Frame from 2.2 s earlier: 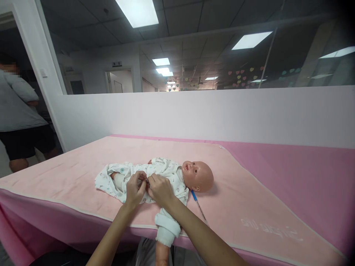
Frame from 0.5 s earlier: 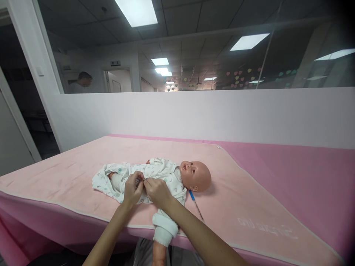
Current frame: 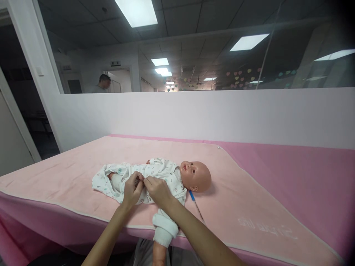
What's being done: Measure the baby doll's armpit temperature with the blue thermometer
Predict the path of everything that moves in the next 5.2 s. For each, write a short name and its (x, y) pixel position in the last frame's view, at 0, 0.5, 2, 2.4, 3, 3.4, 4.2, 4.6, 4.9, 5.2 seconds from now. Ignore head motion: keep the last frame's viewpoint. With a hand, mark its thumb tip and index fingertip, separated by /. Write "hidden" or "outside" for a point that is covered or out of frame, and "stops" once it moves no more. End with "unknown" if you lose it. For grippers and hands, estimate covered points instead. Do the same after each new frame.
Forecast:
white patterned baby onesie: (149, 176) (147, 178) (148, 176) (147, 181) (154, 186) (151, 188) (150, 185) (150, 184) (149, 186) (148, 186)
left hand: (142, 180)/(142, 180) (141, 179)/(140, 181) (141, 180)/(140, 183) (136, 173)/(136, 172) (169, 168)/(169, 168) (157, 180)/(163, 172) (147, 157)/(148, 156) (148, 148)/(146, 151) (146, 152)/(145, 153) (144, 151)/(144, 153)
right hand: (147, 182)/(147, 184) (144, 181)/(146, 177) (146, 182)/(149, 182) (155, 177)/(154, 174) (181, 171)/(179, 175) (177, 174)/(171, 175) (173, 153)/(172, 157) (173, 148)/(171, 150) (172, 152)/(170, 152) (169, 152)/(170, 151)

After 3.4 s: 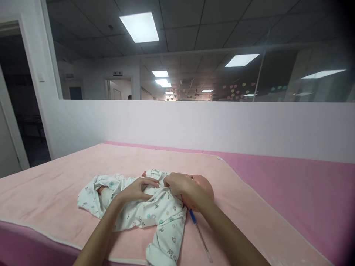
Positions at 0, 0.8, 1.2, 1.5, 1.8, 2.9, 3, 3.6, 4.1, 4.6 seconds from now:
blue-tipped thermometer: (199, 232) (199, 232) (199, 232) (199, 232) (199, 232) (199, 232) (199, 232) (204, 235) (193, 188) (167, 174)
left hand: (152, 196)/(160, 187) (142, 169)/(143, 168) (144, 159)/(142, 162) (141, 162)/(141, 164) (140, 162)/(139, 163) (160, 164)/(160, 166) (164, 165)/(164, 167) (163, 168)/(162, 170) (162, 166)/(161, 167) (160, 164)/(159, 166)
right hand: (175, 190)/(169, 191) (171, 165)/(169, 170) (171, 159)/(169, 161) (170, 163)/(168, 163) (166, 163)/(168, 162) (166, 165)/(168, 163) (168, 164)/(168, 161) (209, 242)/(208, 248) (207, 198)/(205, 204) (170, 170)/(169, 166)

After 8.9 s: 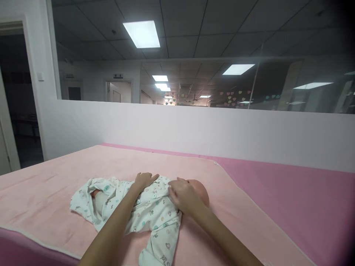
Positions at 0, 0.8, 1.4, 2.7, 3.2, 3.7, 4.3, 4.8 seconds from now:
right hand: (172, 188)/(171, 193) (196, 179)/(191, 169) (196, 179)/(189, 172) (195, 180)/(188, 178) (196, 179)/(189, 173) (195, 180)/(188, 182) stops

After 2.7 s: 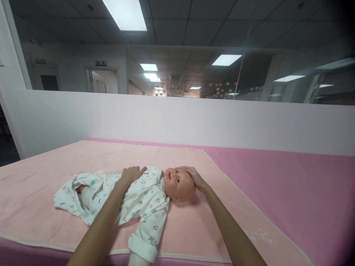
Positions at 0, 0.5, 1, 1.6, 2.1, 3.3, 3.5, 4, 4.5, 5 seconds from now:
blue-tipped thermometer: hidden hidden hidden hidden hidden hidden hidden hidden (165, 159) (154, 162)
left hand: (146, 167)/(140, 174) (146, 167)/(140, 174) (146, 167)/(140, 174) (146, 167)/(140, 174) (146, 167)/(142, 172) (155, 175)/(155, 173) (151, 167)/(152, 170) (147, 162)/(149, 166) unknown
right hand: (182, 167)/(176, 166) (183, 167)/(177, 162) (182, 167)/(176, 170) (182, 167)/(176, 170) (182, 167)/(176, 168) (182, 165)/(176, 169) (178, 164)/(175, 166) (155, 169)/(159, 169) (176, 148)/(179, 160) (171, 156)/(169, 167)

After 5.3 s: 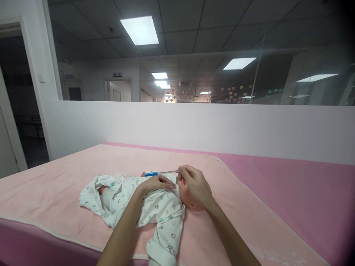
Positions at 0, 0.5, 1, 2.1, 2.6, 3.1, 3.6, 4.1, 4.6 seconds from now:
blue-tipped thermometer: (163, 173) (160, 174) (201, 235) hidden hidden (192, 215) stops
left hand: (173, 188)/(175, 187) (174, 188)/(176, 187) (173, 183)/(174, 183) (169, 179)/(170, 180) (169, 181)/(171, 182) (168, 186)/(171, 186) (165, 186)/(169, 185) (165, 186)/(167, 186) (168, 182)/(171, 180)
right hand: (181, 166)/(179, 176) (181, 173)/(177, 175) (208, 246)/(207, 255) (172, 184)/(166, 181) (171, 186)/(165, 184) (171, 188)/(165, 182) (171, 189)/(164, 183) (172, 188)/(166, 176) (169, 188)/(165, 177)

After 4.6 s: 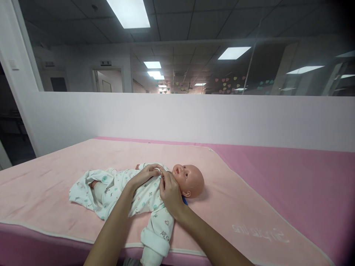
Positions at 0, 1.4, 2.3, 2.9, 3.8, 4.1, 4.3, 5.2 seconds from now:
left hand: (161, 173)/(164, 171) (149, 189)/(154, 177) (152, 187)/(149, 186) (148, 186)/(150, 181) (148, 183)/(147, 181) (147, 180)/(148, 180) (147, 179)/(148, 175) (137, 177)/(142, 175)
right hand: (163, 179)/(159, 168) (152, 186)/(147, 182) (157, 183)/(153, 184) (153, 182)/(151, 182) (150, 184)/(149, 179) (150, 185)/(148, 179) (150, 185)/(148, 180) (142, 185)/(138, 180)

